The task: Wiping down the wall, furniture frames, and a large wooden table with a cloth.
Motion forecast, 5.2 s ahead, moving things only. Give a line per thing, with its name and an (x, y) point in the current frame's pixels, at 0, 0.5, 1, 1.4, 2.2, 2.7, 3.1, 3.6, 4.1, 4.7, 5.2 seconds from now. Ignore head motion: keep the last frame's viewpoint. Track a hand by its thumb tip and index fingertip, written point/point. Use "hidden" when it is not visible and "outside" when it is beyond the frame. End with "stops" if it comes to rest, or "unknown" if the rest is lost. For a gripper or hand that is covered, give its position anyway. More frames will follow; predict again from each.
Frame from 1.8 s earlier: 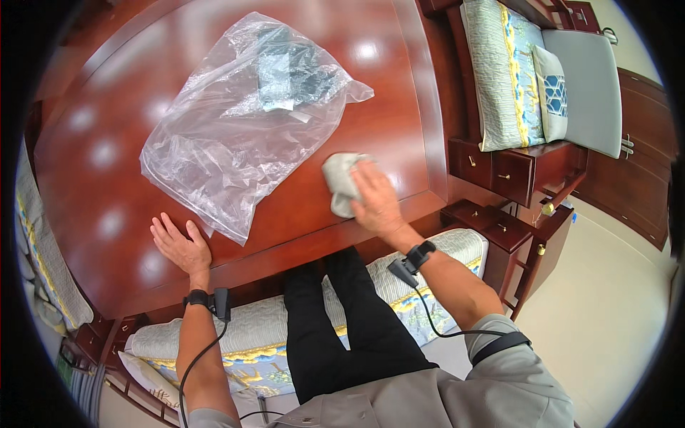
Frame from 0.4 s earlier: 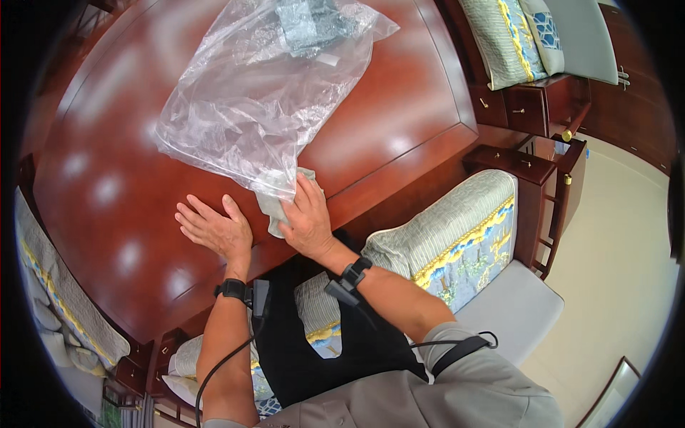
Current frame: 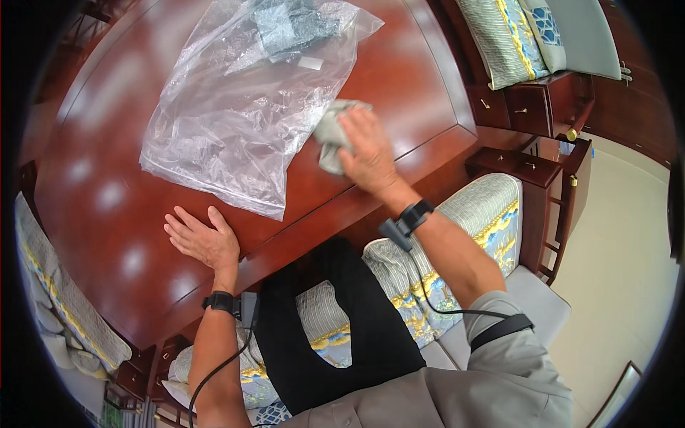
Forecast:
grey cleaning cloth: (336, 133) (436, 95) (412, 134) (278, 232) (289, 234) (391, 163) (427, 136) (353, 162) (280, 208) (338, 167) (420, 136)
left hand: (210, 208)/(175, 207) (210, 221)/(178, 209) (216, 232)/(195, 213) (213, 242)/(196, 227) (202, 242)/(187, 227) (230, 225)/(210, 208) (256, 218)/(231, 199) (260, 216)/(233, 199) (263, 214)/(235, 196) unknown
right hand: (343, 151)/(339, 118) (443, 101)/(444, 84) (412, 142)/(421, 128) (278, 243)/(285, 229) (298, 242)/(295, 231) (392, 166)/(410, 157) (429, 127)/(428, 120) (358, 159)/(351, 153) (281, 210)/(276, 202) (369, 152)/(354, 151) (461, 137)/(458, 141)

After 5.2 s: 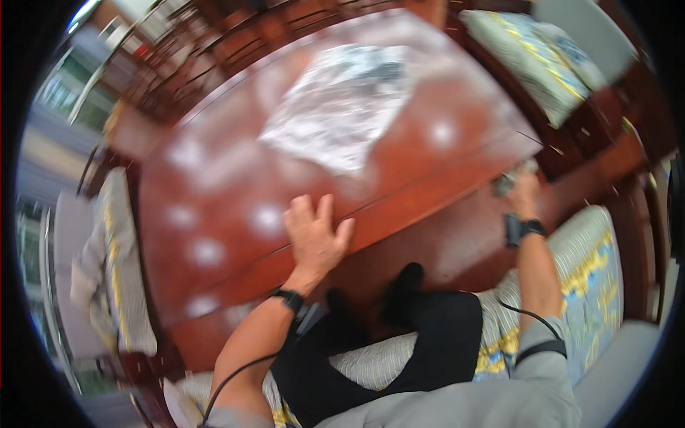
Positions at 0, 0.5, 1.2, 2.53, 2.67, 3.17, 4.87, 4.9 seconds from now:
grey cleaning cloth: (511, 179) (545, 164) (460, 157) (320, 239) (296, 249) (233, 282) (295, 234) (298, 234)
left hand: (374, 216)/(354, 189) (365, 217)/(339, 191) (374, 210)/(347, 187) (333, 241)/(302, 223) (313, 249)/(289, 233) (230, 280)/(217, 269) (306, 227)/(291, 205) (308, 228)/(293, 206)
right hand: (546, 167)/(545, 175) (556, 145)/(559, 145) (463, 174)/(468, 156) (337, 199)/(341, 191) (331, 213)/(330, 199) (328, 218)/(329, 195) (327, 214)/(323, 196) (328, 216)/(323, 198)

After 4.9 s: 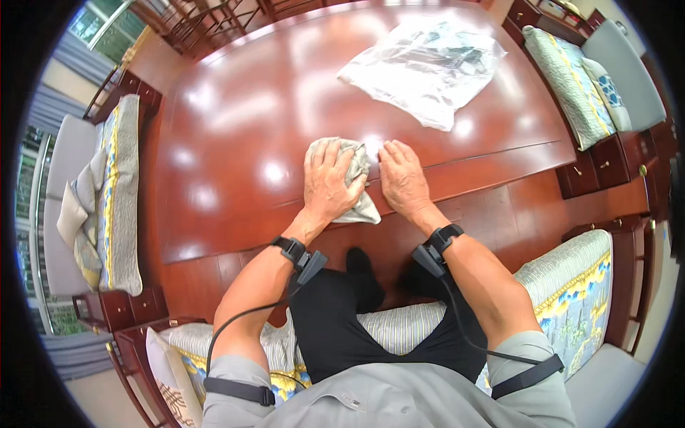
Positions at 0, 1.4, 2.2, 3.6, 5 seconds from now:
grey cleaning cloth: (349, 179) (247, 130) (245, 223) (294, 208) (195, 249)
left hand: (360, 174)/(350, 149) (242, 119)/(232, 109) (245, 216)/(227, 206) (292, 205)/(281, 185) (193, 245)/(180, 241)
right hand: (383, 166)/(382, 147) (389, 168)/(388, 153) (390, 159)/(389, 146) (378, 168)/(379, 154) (312, 197)/(314, 176)

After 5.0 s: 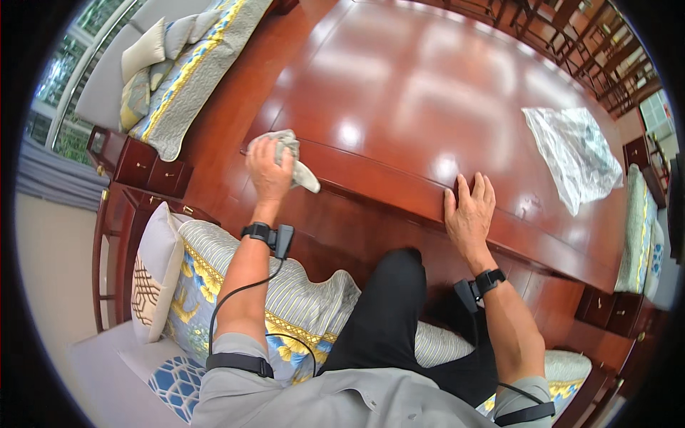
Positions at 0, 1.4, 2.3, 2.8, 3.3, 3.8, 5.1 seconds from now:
grey cleaning cloth: (288, 157) (394, 194) (458, 241) (528, 225) (537, 239) (478, 170) (434, 175)
left hand: (289, 152)/(277, 139) (369, 177)/(394, 170) (456, 218)/(460, 219) (521, 238)/(535, 210) (524, 251)/(542, 231) (475, 184)/(484, 153) (430, 187)/(437, 157)
right hand: (451, 191)/(464, 176) (474, 210)/(480, 199) (559, 218)/(563, 221) stops

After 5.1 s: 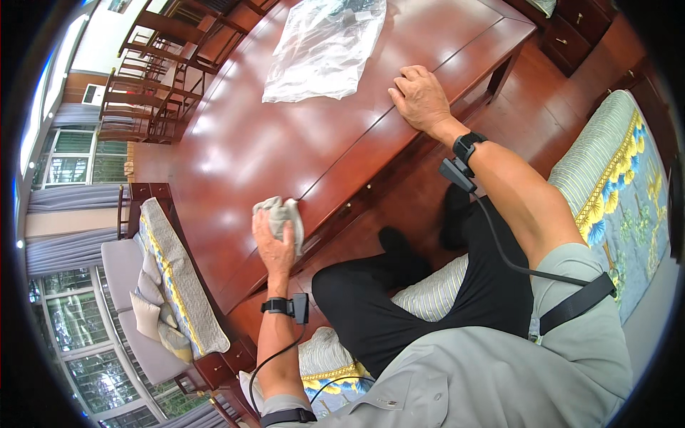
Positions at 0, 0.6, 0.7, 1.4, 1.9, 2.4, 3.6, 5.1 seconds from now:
grey cleaning cloth: (283, 217) (318, 189) (330, 187) (356, 215) (368, 190) (375, 131) (423, 95) (394, 193)
left hand: (291, 224)/(269, 209) (328, 195)/(303, 183) (340, 194)/(319, 180) (309, 193)/(335, 179) (323, 188)/(342, 183) (315, 144)/(307, 141) (327, 175)/(306, 164) (338, 178)/(319, 159)
right hand: (392, 91)/(398, 85) (397, 88)/(402, 83) (390, 104)/(395, 98) (376, 201)/(369, 201) (392, 138)/(391, 151) (388, 83)/(393, 75) (421, 109)/(433, 86) (391, 177)/(387, 178)

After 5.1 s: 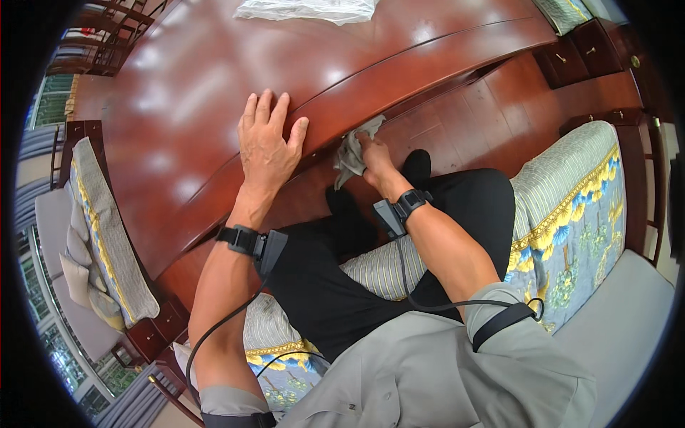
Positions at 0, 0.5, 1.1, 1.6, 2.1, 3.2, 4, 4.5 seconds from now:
grey cleaning cloth: (354, 151) hidden hidden hidden hidden hidden (424, 146) (434, 144)
left hand: (304, 121)/(284, 95) (320, 170)/(324, 126) (323, 148)/(336, 101) (304, 146)/(325, 100) (401, 108)/(422, 65) (398, 89)/(433, 61) (434, 87)/(455, 60) (427, 147)/(407, 109)
right hand: (356, 132)/(349, 133) (331, 153)/(333, 150) (353, 139)/(346, 135) (432, 112)/(417, 106) (426, 110)/(421, 104) (427, 106)/(422, 98) (402, 136)/(392, 125) (430, 130)/(421, 140)

